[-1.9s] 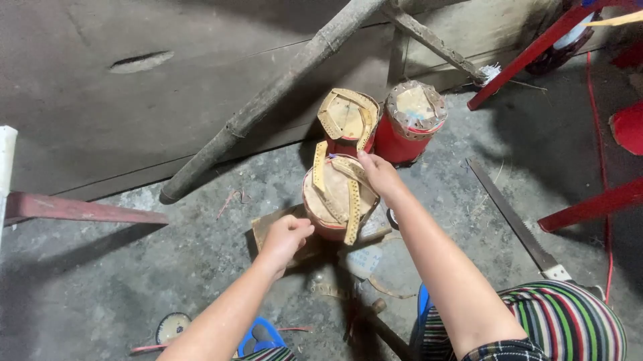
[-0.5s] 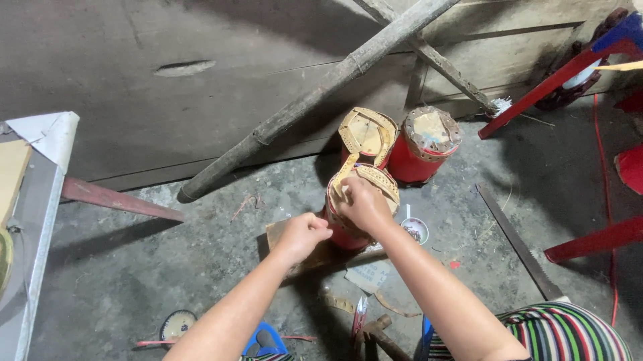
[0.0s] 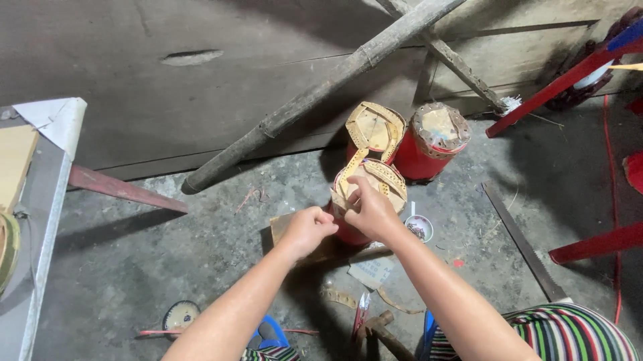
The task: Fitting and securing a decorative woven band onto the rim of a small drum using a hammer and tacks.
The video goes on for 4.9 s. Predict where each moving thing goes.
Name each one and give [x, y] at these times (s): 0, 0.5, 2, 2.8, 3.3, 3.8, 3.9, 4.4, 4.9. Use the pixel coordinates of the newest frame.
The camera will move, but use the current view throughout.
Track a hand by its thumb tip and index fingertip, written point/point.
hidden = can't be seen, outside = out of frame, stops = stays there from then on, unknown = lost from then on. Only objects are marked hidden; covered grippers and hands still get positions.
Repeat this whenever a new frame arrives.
left hand: [336, 231]/[329, 226] [338, 230]/[332, 225] [326, 220]/[329, 216] [342, 212]/[341, 207] [344, 208]/[344, 206] [346, 211]/[346, 211] [346, 211]/[345, 211] [350, 213]/[349, 210] [344, 212]/[346, 218]
right hand: [349, 217]/[349, 183] [356, 209]/[355, 189] [357, 214]/[351, 203] [360, 226]/[349, 202] [361, 226]/[350, 202] [360, 226]/[349, 202] [360, 226]/[349, 203] [365, 219]/[363, 197] [382, 357]/[386, 347]

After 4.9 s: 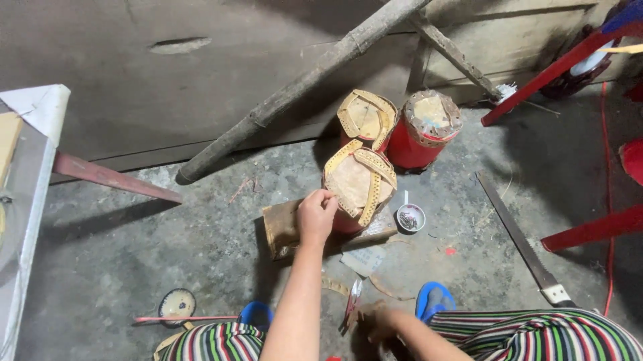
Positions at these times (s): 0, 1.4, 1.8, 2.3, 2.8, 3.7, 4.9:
claw hammer with wooden handle: [388, 336] [378, 256] [376, 252] [376, 250] [379, 246] [373, 252] [378, 256]
left hand: [331, 200]/[333, 206] [333, 199]/[334, 201] [335, 199]/[334, 199] [334, 201]/[335, 197] [335, 199]/[336, 197] [336, 201]/[336, 200] [346, 209]/[335, 187]
right hand: [372, 343]/[376, 333] [357, 219]/[346, 217] [359, 220]/[349, 216] [357, 217]/[350, 222] [361, 219]/[356, 227] [350, 223]/[345, 211] [360, 226]/[356, 226]

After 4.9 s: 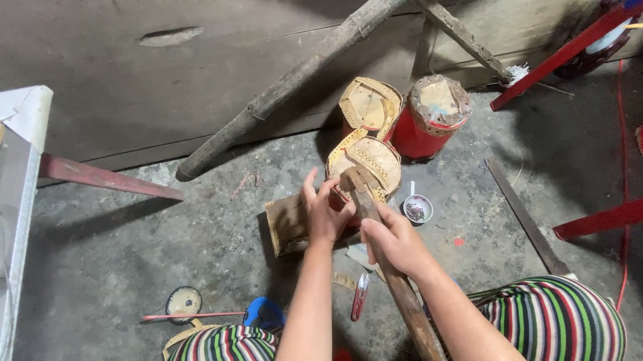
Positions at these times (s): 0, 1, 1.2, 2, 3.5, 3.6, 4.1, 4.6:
small red drum with loose woven bands: [362, 178] [363, 178] [362, 179] [361, 179] [362, 164] [370, 166] [359, 174] [359, 174]
claw hammer with wooden handle: [387, 255] [387, 256] [390, 252] [386, 259] hidden [392, 217] [387, 247] [383, 247]
left hand: [352, 204]/[339, 181] [352, 202]/[339, 179] [343, 194]/[339, 182] [341, 191]/[338, 184] [353, 175]/[358, 163] [344, 183]/[346, 171] [328, 183]/[327, 183] [332, 183]/[330, 181]
right hand: [367, 223]/[362, 222] [368, 226]/[363, 236] [379, 227]/[371, 206] [368, 226]/[360, 217] unknown

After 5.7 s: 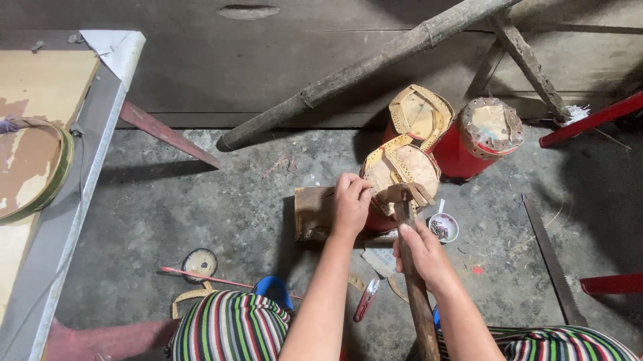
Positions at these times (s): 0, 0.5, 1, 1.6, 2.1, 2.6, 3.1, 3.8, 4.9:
claw hammer with wooden handle: [412, 261] [412, 244] [411, 241] [417, 241] [419, 239] [476, 226] outside [635, 329] [614, 328]
left hand: [369, 189]/[370, 188] [371, 189]/[372, 188] [373, 193]/[372, 191] [374, 189]/[374, 190] [374, 190]/[374, 191] [375, 188]/[373, 192] [371, 191]/[375, 185] [405, 207]/[425, 190] [399, 180]/[403, 183]
right hand: [403, 225]/[394, 229] [403, 217]/[393, 214] [397, 216]/[392, 213] [400, 215]/[395, 222] [406, 213]/[400, 216] [469, 218]/[459, 227] outside/[636, 265] [584, 320]/[558, 324] [562, 323]/[546, 336]

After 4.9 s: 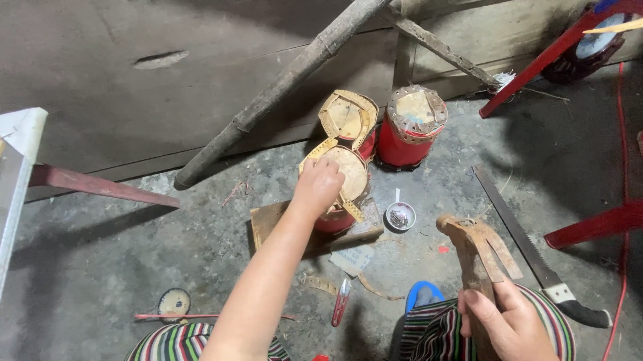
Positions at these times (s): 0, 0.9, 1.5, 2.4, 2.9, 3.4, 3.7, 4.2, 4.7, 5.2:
small red drum with loose woven bands: [336, 186] [336, 186] [336, 186] [342, 191] [325, 208] [318, 205] [326, 212] [337, 227] [313, 216] [324, 223]
claw hammer with wooden handle: [479, 287] [465, 271] [456, 280] [374, 331] [349, 347] stops
left hand: [326, 184]/[330, 186] [340, 173]/[344, 172] [278, 180]/[289, 179] [321, 164]/[321, 157] [300, 169]/[306, 170] [292, 170]/[304, 165] [303, 175]/[314, 169] [318, 192]/[327, 186] [276, 180]/[288, 187] [304, 185]/[309, 179]
right hand: [469, 289]/[461, 304] [453, 285]/[456, 250] [446, 290]/[442, 276] unknown

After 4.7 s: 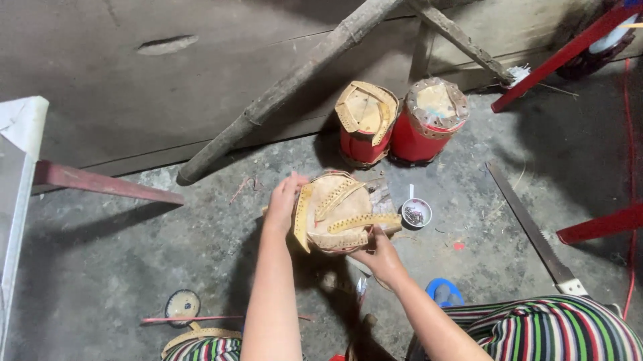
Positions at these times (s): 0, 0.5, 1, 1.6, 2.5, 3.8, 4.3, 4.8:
claw hammer with wooden handle: [377, 342] [377, 342] [377, 342] [377, 342] [377, 342] [377, 342] [390, 356] [422, 329]
left hand: [300, 175]/[310, 182] [325, 180]/[331, 174] [286, 178]/[296, 176] [295, 214]/[292, 212] [305, 216]/[300, 216] [333, 235]/[334, 232] stops
right hand: [342, 253]/[362, 232] [342, 260]/[361, 238] [355, 251]/[370, 225] [360, 246]/[372, 220] [356, 240]/[353, 224] [373, 250]/[375, 248] [370, 349]/[375, 341] [415, 299]/[393, 294]

